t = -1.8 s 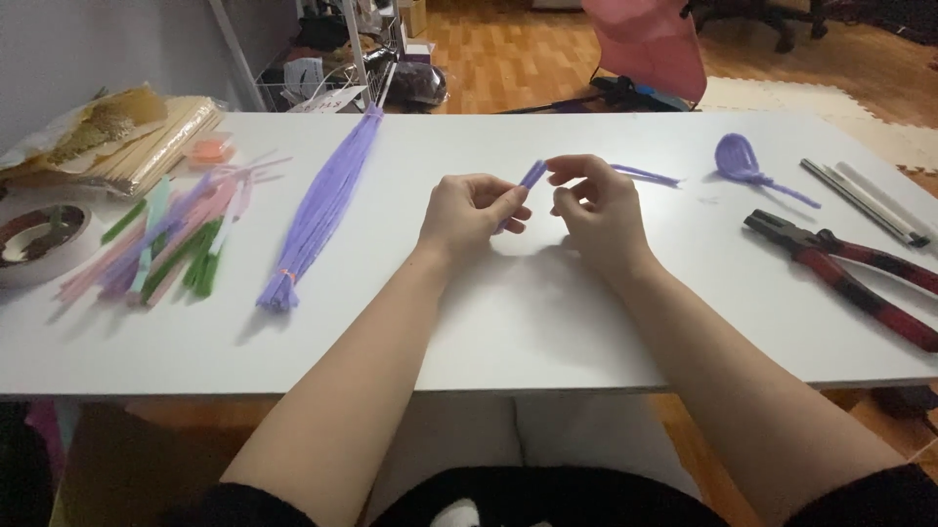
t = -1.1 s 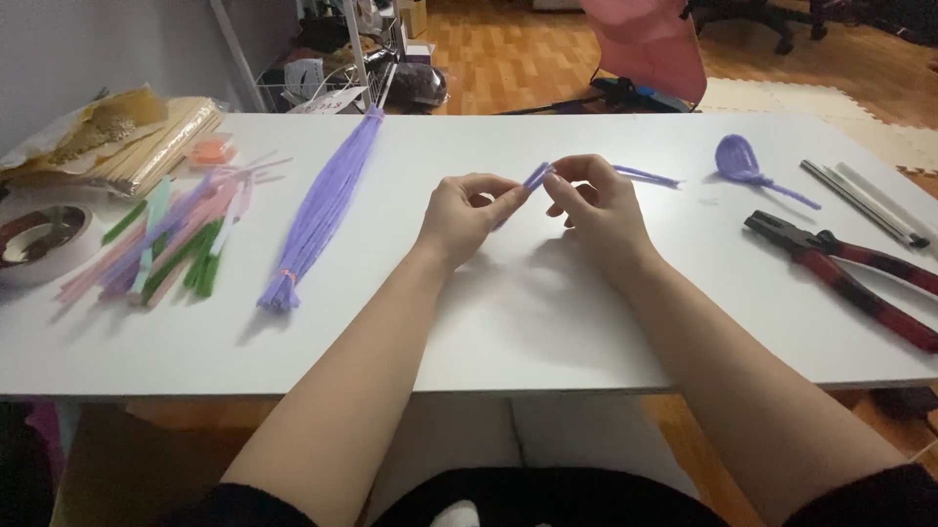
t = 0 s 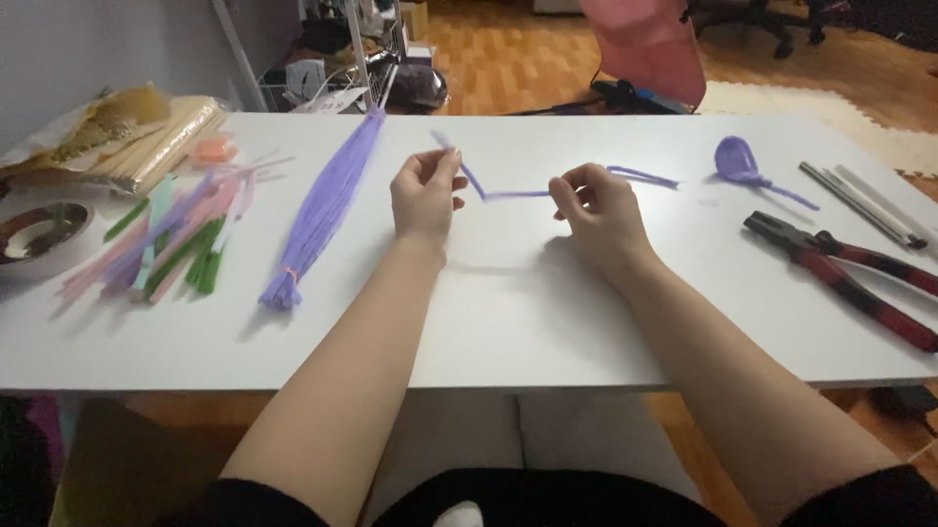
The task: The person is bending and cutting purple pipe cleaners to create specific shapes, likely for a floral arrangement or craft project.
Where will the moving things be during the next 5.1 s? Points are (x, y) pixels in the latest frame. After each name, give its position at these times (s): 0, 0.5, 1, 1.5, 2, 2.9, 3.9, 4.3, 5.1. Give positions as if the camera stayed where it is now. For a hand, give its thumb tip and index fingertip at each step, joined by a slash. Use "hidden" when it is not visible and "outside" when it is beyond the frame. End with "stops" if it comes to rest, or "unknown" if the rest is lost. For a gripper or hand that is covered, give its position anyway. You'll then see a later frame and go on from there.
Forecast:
short purple pipe cleaner: (487, 195) (503, 185) (509, 188) (490, 186) (468, 177) (502, 180) (502, 170) (533, 189) (525, 199)
short purple pipe cleaner: (633, 174) (619, 168) (551, 142) (490, 155) (524, 149) stops
left hand: (457, 153)/(456, 158) (465, 185)/(472, 171) (508, 209)/(503, 181) (475, 174)/(475, 168) (454, 202)/(450, 169) (487, 178)/(491, 155) (496, 167)/(493, 153) (528, 170)/(527, 164) (523, 171)/(530, 189)
right hand: (554, 183)/(558, 192) (599, 195)/(599, 188) (582, 214)/(569, 182) (559, 213)/(528, 187) (541, 220)/(542, 196) (518, 185)/(516, 182) (513, 194)/(505, 180) (527, 175)/(526, 178) (538, 174)/(539, 178)

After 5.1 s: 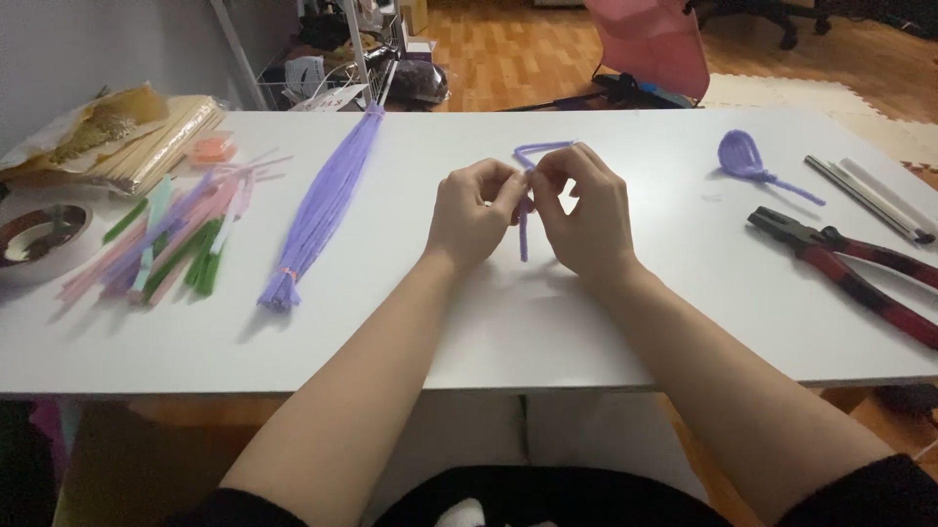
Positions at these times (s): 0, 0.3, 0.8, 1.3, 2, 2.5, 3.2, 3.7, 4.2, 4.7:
short purple pipe cleaner: (525, 202) (517, 208) (523, 208) (514, 202) (514, 193) (519, 187) (526, 192) (528, 183) (528, 176) (531, 175)
left hand: (523, 174)/(530, 191) (527, 172)/(527, 188) (527, 178)/(522, 190) (522, 187)/(527, 201) (521, 182)/(515, 193) (524, 185)/(523, 196) (531, 186)/(534, 200) (535, 192)/(537, 176) (538, 180)/(543, 177) (536, 179)/(535, 177)
right hand: (537, 176)/(539, 180) (533, 187)/(529, 187) (529, 186)/(535, 193) (532, 193)/(533, 195) (564, 166)/(565, 179) (555, 162)/(543, 161) (549, 165)/(543, 174) (559, 160)/(552, 175) (551, 162)/(541, 178) (552, 165)/(544, 180)

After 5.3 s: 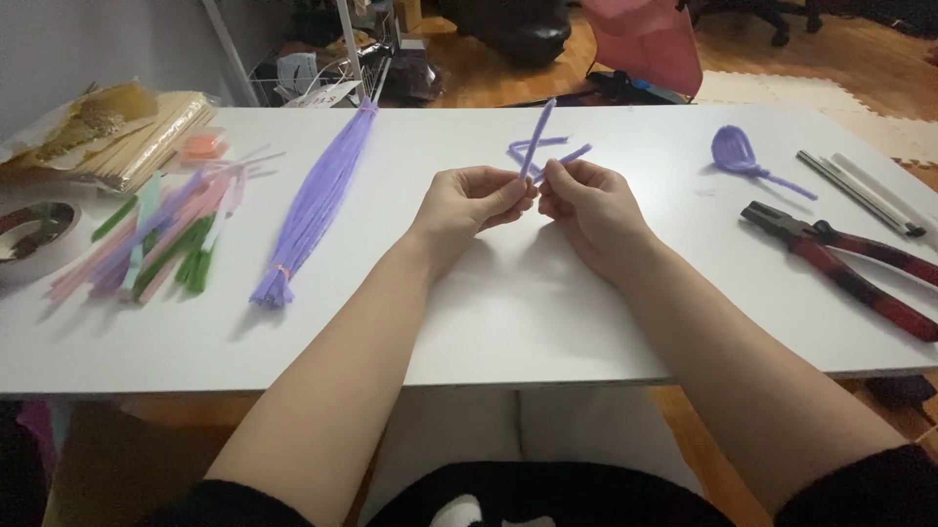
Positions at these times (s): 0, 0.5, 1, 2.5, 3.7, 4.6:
short purple pipe cleaner: (526, 174) (526, 175) (527, 178) (518, 179) (525, 196) (525, 196)
bundle of long purple pipe cleaners: (318, 201) (318, 201) (318, 201) (318, 201) (366, 217) (358, 242)
left hand: (532, 182)/(531, 180) (529, 186)/(527, 178) (531, 193)/(528, 186) (497, 175)/(505, 157) (403, 224)/(404, 212) (403, 218)/(391, 201)
right hand: (548, 162)/(540, 175) (549, 161)/(541, 175) (548, 161)/(540, 177) (554, 158)/(552, 172) (369, 182)/(391, 200) (400, 209)/(402, 213)

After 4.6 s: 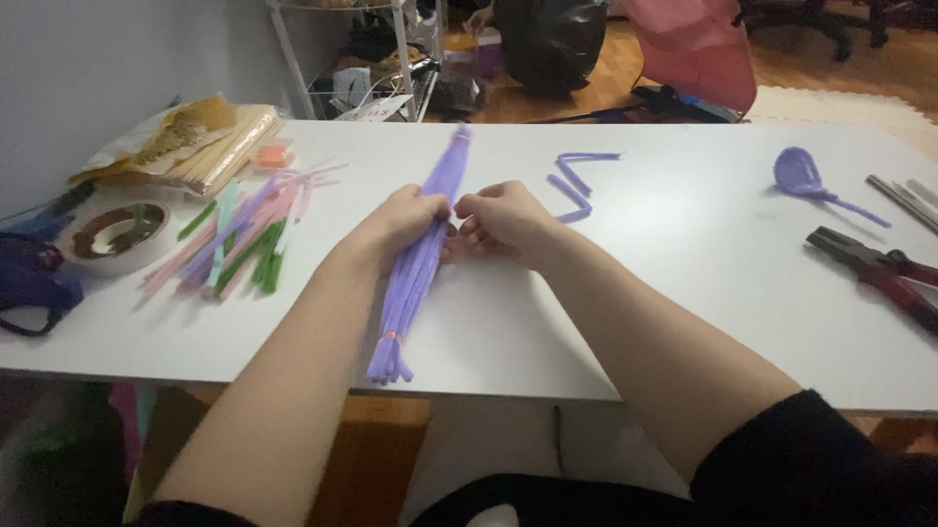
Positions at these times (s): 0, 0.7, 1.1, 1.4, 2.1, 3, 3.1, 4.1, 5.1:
bundle of long purple pipe cleaners: (425, 246) (364, 231) stops
short purple pipe cleaner: (239, 221) (229, 224) (243, 157) (405, 101) (590, 158) (596, 223) (596, 232) (604, 191) (601, 186)
left hand: (461, 224)/(447, 208) (280, 208)/(243, 218) (266, 145)/(237, 132) (403, 80)/(390, 83) (528, 145)/(526, 152) (569, 159)/(572, 173) (579, 167)/(584, 179) (597, 184)/(602, 195) (587, 179)/(593, 191)
right hand: (458, 215)/(459, 219) (465, 219)/(458, 228) (465, 219)/(458, 228) (460, 205)/(458, 197) (633, 151)/(618, 159) (628, 181)/(640, 151) (623, 185)/(637, 149) (605, 190)/(605, 169) (606, 178)/(606, 169)

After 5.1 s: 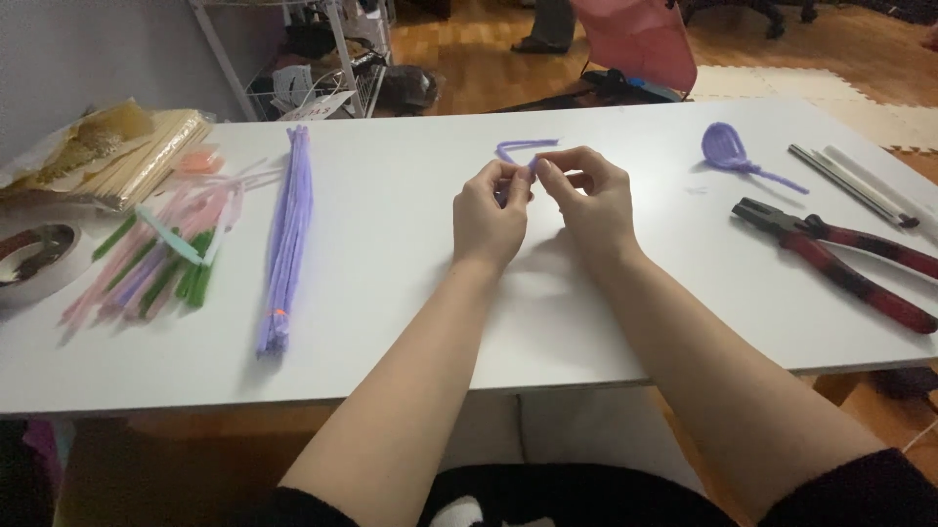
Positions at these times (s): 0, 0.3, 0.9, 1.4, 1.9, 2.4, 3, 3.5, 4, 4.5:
short purple pipe cleaner: (529, 176) (531, 176) (530, 177) (512, 195) (512, 197) (534, 180) (537, 181) (522, 198) (507, 216) (513, 207)
left hand: (521, 169)/(529, 181) (523, 170)/(530, 182) (522, 172)/(529, 182) (528, 176)/(535, 182) (530, 177)/(536, 186) (529, 175)/(534, 184) (530, 178)/(535, 186) (541, 175)/(546, 188) (531, 182)/(535, 192) (527, 185)/(532, 191)
right hand: (538, 167)/(539, 158) (542, 168)/(540, 159) (557, 181)/(540, 165) (542, 168)/(540, 171) (540, 168)/(543, 171) (551, 168)/(549, 160) (546, 169)/(547, 172) (545, 168)/(536, 182) (536, 175)/(530, 186) (544, 174)/(537, 183)

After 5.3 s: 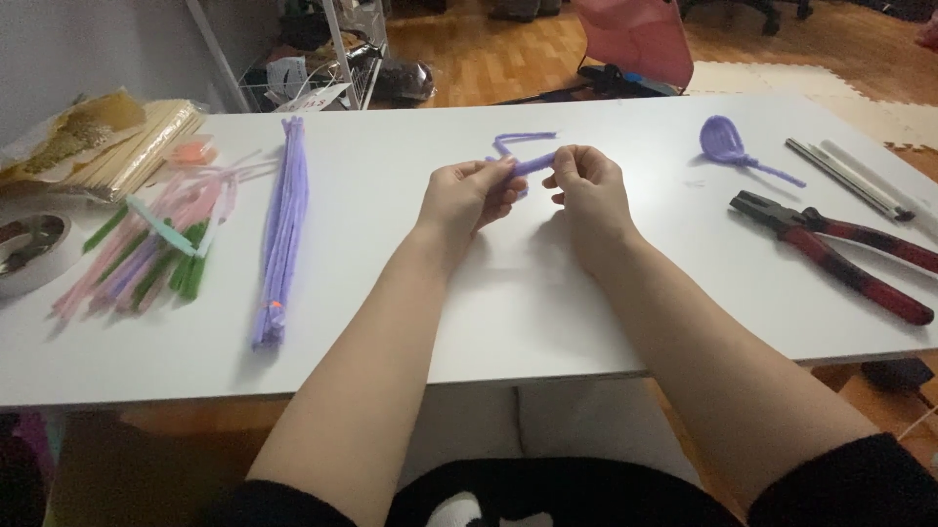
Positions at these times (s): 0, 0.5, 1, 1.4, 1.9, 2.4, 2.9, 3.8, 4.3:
short purple pipe cleaner: (525, 168) (523, 179) (528, 173) (529, 172) (516, 181) (509, 180) (516, 179) stops
left hand: (517, 160)/(519, 173) (537, 188)/(531, 168) (527, 181)/(524, 171) (523, 181)/(521, 170) (535, 185)/(530, 162) (529, 184)/(523, 163) (527, 190)/(524, 170) (527, 187)/(522, 175) (529, 181)/(521, 170)
right hand: (560, 151)/(547, 159) (544, 160)/(539, 174) (552, 158)/(549, 172) (562, 158)/(556, 168) (538, 162)/(534, 176) (536, 171)/(531, 180) (546, 166)/(535, 177) (551, 161)/(542, 172) (536, 159)/(534, 173)

